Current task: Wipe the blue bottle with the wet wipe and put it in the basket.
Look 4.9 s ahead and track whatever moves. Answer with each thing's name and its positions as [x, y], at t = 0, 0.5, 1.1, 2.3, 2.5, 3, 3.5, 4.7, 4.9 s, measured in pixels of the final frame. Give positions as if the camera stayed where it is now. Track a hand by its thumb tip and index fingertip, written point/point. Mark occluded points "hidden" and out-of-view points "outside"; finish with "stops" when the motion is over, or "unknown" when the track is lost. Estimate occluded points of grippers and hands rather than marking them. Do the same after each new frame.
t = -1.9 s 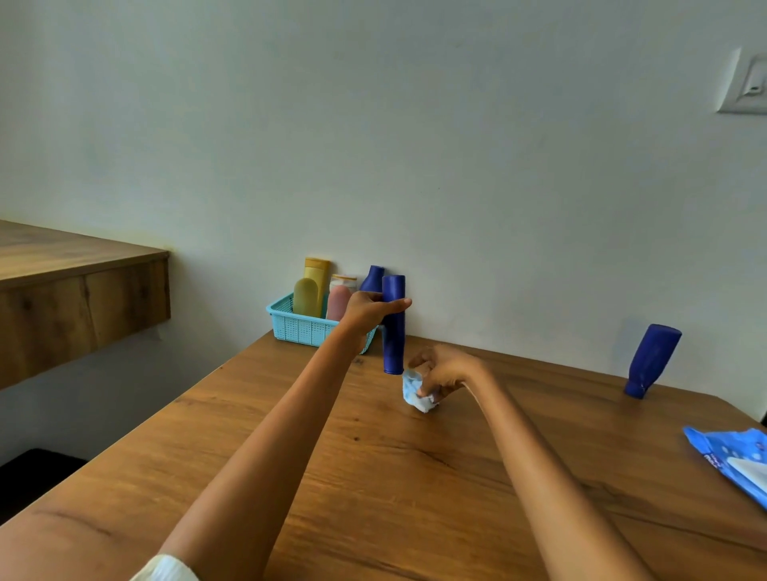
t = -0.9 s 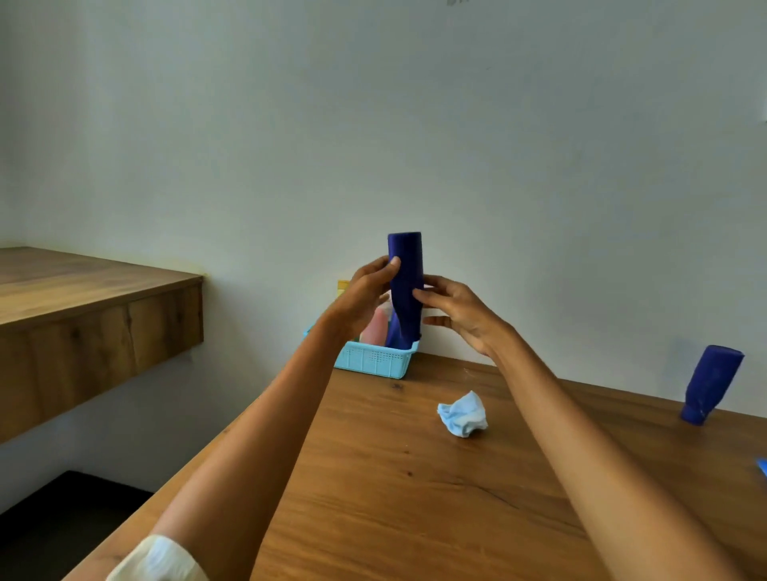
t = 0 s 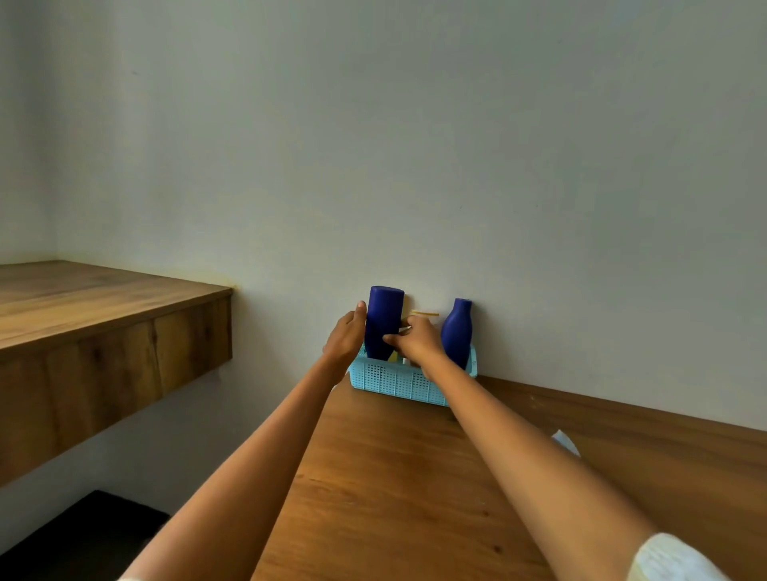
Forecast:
dark blue bottle: outside outside outside outside outside [642, 377] [493, 384] [538, 350] [549, 354]
crumpled pale blue wet wipe: [566, 443] [566, 443] [566, 443] [566, 443] [566, 443] [566, 443] [541, 466] [538, 306] [561, 299]
left hand: [360, 300]/[376, 321] [355, 308]/[359, 319] [505, 330]/[506, 327] outside outside/[739, 359] [668, 372]/[638, 361] [506, 377]/[489, 364] [537, 333]/[541, 318] [550, 333]/[552, 321]
right hand: [384, 336]/[395, 325] [384, 341]/[397, 330] [514, 329]/[515, 326] outside outside [648, 345]/[631, 333] [539, 468]/[529, 439] [534, 319]/[526, 309] [567, 305]/[560, 290]

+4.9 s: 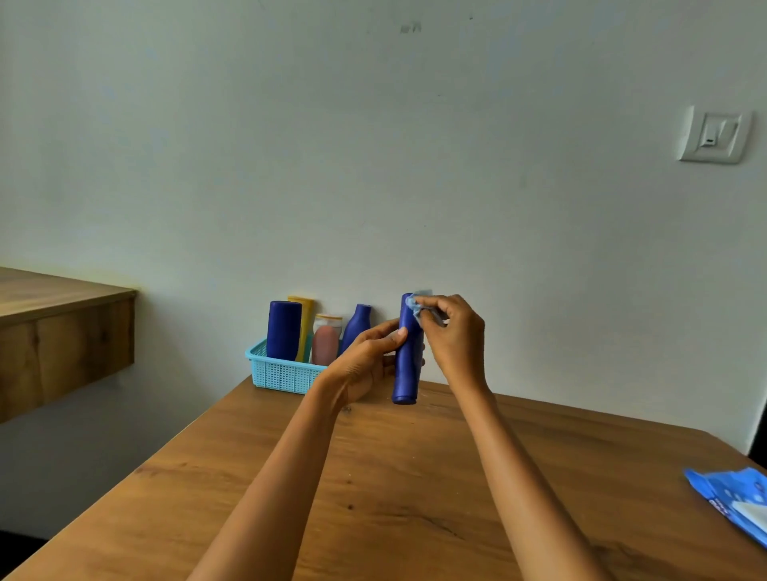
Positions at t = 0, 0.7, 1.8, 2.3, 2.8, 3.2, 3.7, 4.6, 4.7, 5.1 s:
dark blue bottle: [409, 349] [412, 338] [366, 315] [381, 327] [406, 352] [372, 332] [415, 354] [405, 359] [411, 363] [399, 342]
crumpled pale blue wet wipe: [417, 304] [418, 298] [387, 317] [382, 325] [415, 311] [391, 352] [425, 309] [430, 311] [424, 312] [399, 315]
left hand: [408, 332]/[416, 322] [404, 324]/[417, 313] [357, 306]/[363, 295] [377, 315]/[378, 301] [403, 336]/[411, 320] [368, 319]/[373, 312] [409, 340]/[418, 328] [402, 344]/[408, 334] [410, 346]/[416, 336] [394, 323]/[401, 319]
right hand: [422, 309]/[418, 297] [425, 303]/[422, 287] [398, 326]/[390, 309] [385, 329]/[378, 319] [419, 308]/[417, 302] [391, 354]/[392, 352] [426, 308]/[432, 290] [437, 305]/[441, 296] [432, 309]/[435, 295] [404, 332]/[399, 311]

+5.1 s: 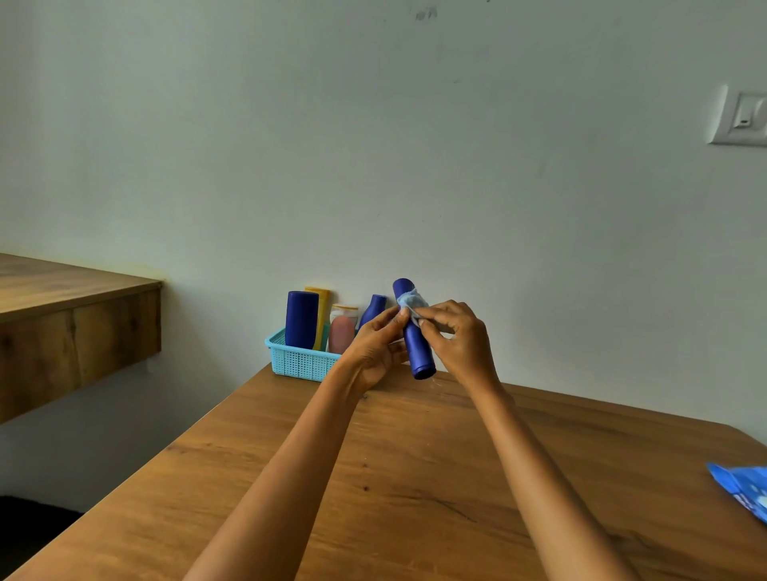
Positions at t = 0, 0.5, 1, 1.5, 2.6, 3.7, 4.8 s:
dark blue bottle: [413, 329] [400, 336] [409, 336] [394, 328] [414, 349] [426, 357] [411, 340]
crumpled pale blue wet wipe: [413, 304] [421, 320] [414, 318] [411, 326] [436, 308] [430, 301] [413, 320]
left hand: [409, 312]/[416, 308] [397, 317]/[402, 326] [404, 318]/[412, 322] [396, 312]/[394, 319] [413, 323]/[418, 323] [428, 328]/[432, 330] [403, 316]/[414, 311]
right hand: [419, 321]/[414, 300] [434, 321]/[426, 324] [424, 324]/[418, 318] [399, 344]/[406, 320] [444, 303]/[439, 292] [432, 310]/[435, 300] [410, 312]/[411, 314]

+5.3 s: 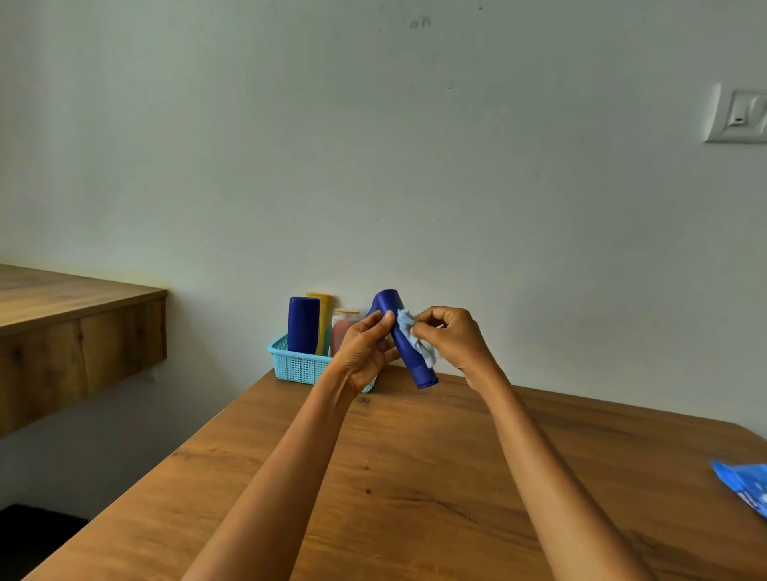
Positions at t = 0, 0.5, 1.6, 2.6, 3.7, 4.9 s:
dark blue bottle: [404, 339] [400, 334] [397, 330] [421, 362] [411, 353] [386, 350]
crumpled pale blue wet wipe: [413, 333] [404, 342] [416, 329] [445, 311] [399, 313] [403, 361]
left hand: [394, 317]/[404, 312] [393, 315]/[395, 315] [386, 309]/[392, 308] [416, 333]/[424, 334] [408, 323]/[410, 339] [385, 319]/[377, 338]
right hand: [409, 323]/[408, 324] [404, 337]/[404, 343] [425, 329]/[417, 330] [450, 308]/[445, 292] [409, 317]/[403, 324] [411, 375]/[410, 369]

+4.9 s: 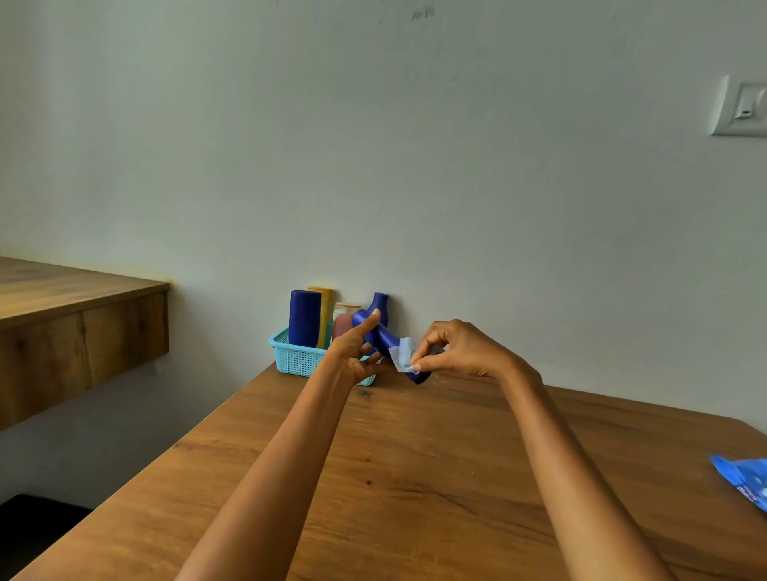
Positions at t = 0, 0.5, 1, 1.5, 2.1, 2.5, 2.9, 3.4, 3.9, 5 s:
dark blue bottle: [387, 344] [387, 342] [376, 322] [393, 308] [385, 315] [385, 308] [404, 315] [419, 326] [410, 328] [409, 332]
crumpled pale blue wet wipe: [404, 355] [383, 322] [409, 325] [435, 343] [405, 313] [403, 312] [430, 310] [427, 294] [427, 302] [409, 313]
left hand: [386, 312]/[378, 332] [385, 308]/[374, 325] [367, 297]/[358, 310] [378, 288]/[380, 278] [382, 303]/[386, 315] [383, 298]/[384, 300] [400, 304]/[403, 301] [416, 316]/[423, 312] [412, 313]/[415, 317] [409, 315]/[414, 322]
right hand: [411, 368]/[411, 362] [392, 334]/[388, 324] [415, 329]/[413, 324] [422, 327]/[420, 328] [412, 323]/[410, 317] [411, 321]/[413, 315] [433, 306]/[434, 302] [432, 305]/[425, 295] [438, 302]/[432, 301] [424, 318]/[408, 295]

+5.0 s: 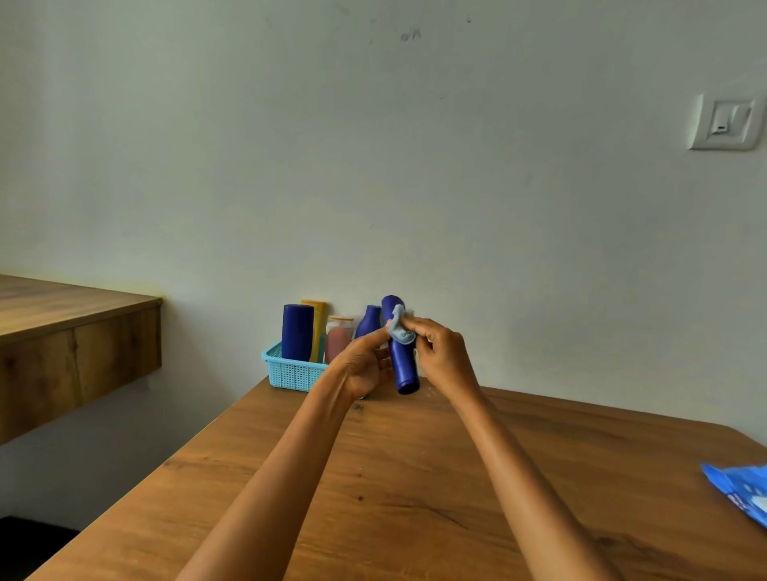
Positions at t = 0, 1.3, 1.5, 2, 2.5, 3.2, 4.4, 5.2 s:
dark blue bottle: [400, 345] [408, 340] [385, 333] [417, 359] [392, 338] [417, 354] [415, 353] [390, 339]
crumpled pale blue wet wipe: [399, 326] [409, 313] [393, 335] [424, 314] [392, 325] [426, 304] [428, 319] [422, 344]
left hand: [400, 328]/[405, 335] [407, 324]/[412, 325] [383, 315]/[388, 322] [422, 337]/[425, 343] [391, 316]/[390, 330] [421, 337]/[421, 348] [408, 338]/[413, 346] [381, 329]/[376, 335]
right hand: [414, 331]/[398, 308] [409, 317]/[411, 304] [393, 338]/[393, 328] [427, 311]/[427, 303] [394, 331]/[390, 319] [435, 317]/[434, 291] [432, 331]/[434, 309] [429, 342]/[414, 334]

